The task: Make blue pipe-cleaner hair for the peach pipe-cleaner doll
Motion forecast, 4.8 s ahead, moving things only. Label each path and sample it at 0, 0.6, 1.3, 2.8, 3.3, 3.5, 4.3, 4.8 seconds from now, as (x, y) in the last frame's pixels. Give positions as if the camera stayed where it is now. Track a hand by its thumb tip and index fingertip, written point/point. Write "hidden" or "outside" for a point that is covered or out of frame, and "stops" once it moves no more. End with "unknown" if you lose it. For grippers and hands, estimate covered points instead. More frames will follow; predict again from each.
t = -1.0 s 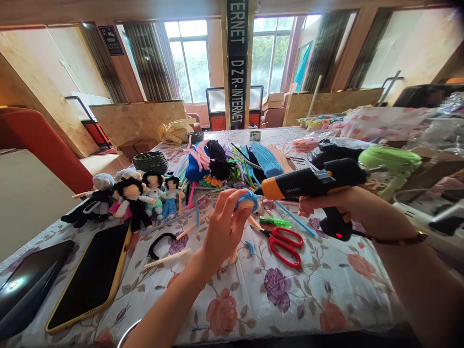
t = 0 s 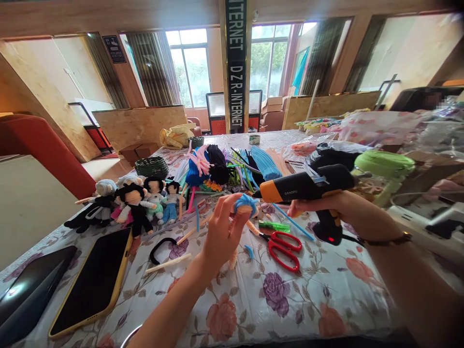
peach pipe-cleaner doll with blue hair: (243, 217) (243, 229) (245, 230) (244, 231) (227, 219) (226, 219) (224, 217) (233, 223)
black and orange hot glue gun: (307, 186) (302, 187) (306, 179) (329, 204) stops
short blue pipe-cleaner piece: (249, 252) (249, 252) (249, 252) (249, 252) (249, 252) (249, 252) (254, 228) (259, 209)
left hand: (246, 214)/(243, 199) (248, 211)/(233, 195) (250, 211)/(234, 196) (249, 210)/(233, 197) (226, 198)/(212, 194) (223, 198)/(208, 194) (220, 198)/(208, 195) (234, 203)/(222, 195)
right hand: (296, 206)/(294, 210) (289, 209)/(284, 210) (292, 199)/(288, 203) (331, 212)/(338, 210) (354, 199)/(360, 211) (341, 210)/(365, 222) (254, 254)/(256, 258) (259, 208)/(268, 210)

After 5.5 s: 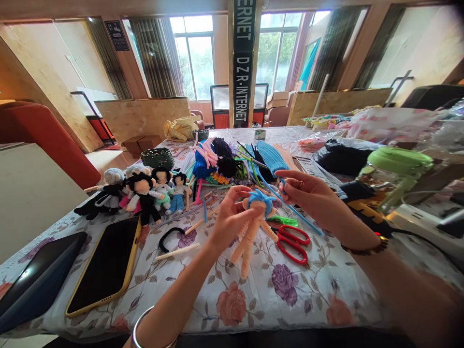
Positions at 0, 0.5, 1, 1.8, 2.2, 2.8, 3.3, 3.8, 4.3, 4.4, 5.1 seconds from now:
short blue pipe-cleaner piece: (281, 186) (283, 191) (275, 198) (274, 200) (275, 200) (274, 200) (274, 200) hidden hidden hidden hidden
left hand: (262, 208)/(253, 193) (267, 213)/(262, 198) (270, 218)/(268, 204) (271, 219)/(268, 202) (271, 219)/(268, 202) (270, 219)/(268, 202) (271, 217)/(270, 213) (263, 202)/(266, 220) stops
right hand: (282, 188)/(275, 177) (283, 187)/(287, 192) (277, 193)/(277, 198) (277, 198)/(277, 197) (277, 199)/(278, 196) (274, 200)/(277, 200) (275, 201)/(276, 200) (271, 205)/(272, 205) stops

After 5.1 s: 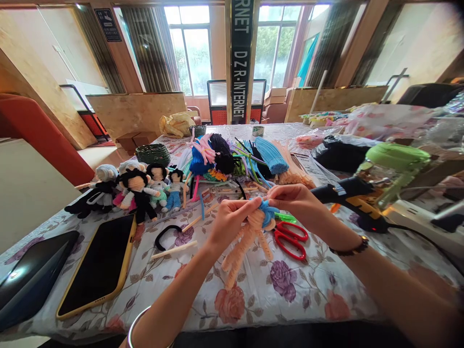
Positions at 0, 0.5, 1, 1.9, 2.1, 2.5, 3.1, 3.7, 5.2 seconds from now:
left hand: (261, 198)/(263, 218) (261, 198)/(262, 218) (259, 198)/(261, 216) (259, 198)/(265, 210) (260, 198)/(264, 212) (259, 197)/(263, 211) (262, 198)/(266, 212) (262, 201)/(260, 193) (267, 205)/(258, 194)
right hand: (268, 204)/(269, 204) (269, 203)/(268, 202) (268, 201)/(266, 200) (268, 195)/(266, 202) (268, 194)/(265, 201) (268, 192)/(262, 198) (269, 193)/(263, 196) (270, 195)/(265, 188) (267, 199)/(264, 194)

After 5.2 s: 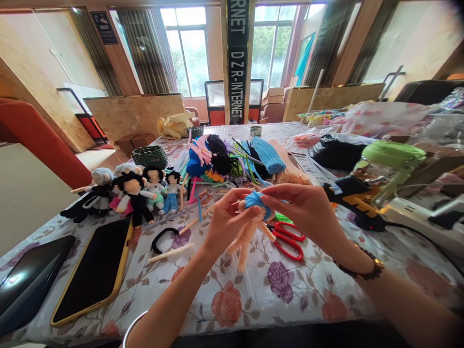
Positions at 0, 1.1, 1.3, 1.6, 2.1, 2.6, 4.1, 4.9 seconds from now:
peach pipe-cleaner doll with blue hair: (251, 224) (253, 222) (253, 222) (253, 224) (253, 220) (254, 221) (243, 210) (247, 214)
left hand: (262, 206)/(253, 195) (264, 210)/(260, 186) (263, 211)/(259, 186) (263, 211)/(259, 188) (262, 208)/(257, 184) (264, 208)/(260, 191) (249, 196)/(238, 195) (238, 188)/(238, 195)
right hand: (262, 200)/(259, 195) (264, 192)/(259, 190) (264, 192)/(258, 191) (262, 194)/(256, 193) (273, 182)/(258, 187) (272, 184)/(256, 194) (257, 200)/(249, 184) (256, 201)/(254, 188)

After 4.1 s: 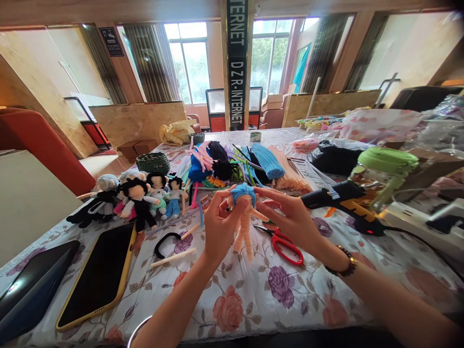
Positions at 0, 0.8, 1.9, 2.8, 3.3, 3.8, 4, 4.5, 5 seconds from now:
peach pipe-cleaner doll with blue hair: (244, 215) (248, 218) (250, 220) (250, 219) (249, 218) (249, 220) (249, 220) (249, 219) (256, 221)
left hand: (250, 202)/(239, 200) (239, 194)/(239, 201) (242, 199)/(242, 198) (242, 197)/(242, 195) (241, 197)/(243, 194) (241, 198)/(244, 193) (241, 197)/(245, 193) (239, 196)/(243, 193) (254, 205)/(252, 198)
right hand: (258, 206)/(250, 190) (256, 207)/(254, 194) (264, 212)/(251, 196) (262, 208)/(250, 195) (261, 209)/(250, 193) (258, 210)/(257, 179) (258, 211)/(251, 187) (259, 210)/(253, 188) (264, 199)/(255, 190)

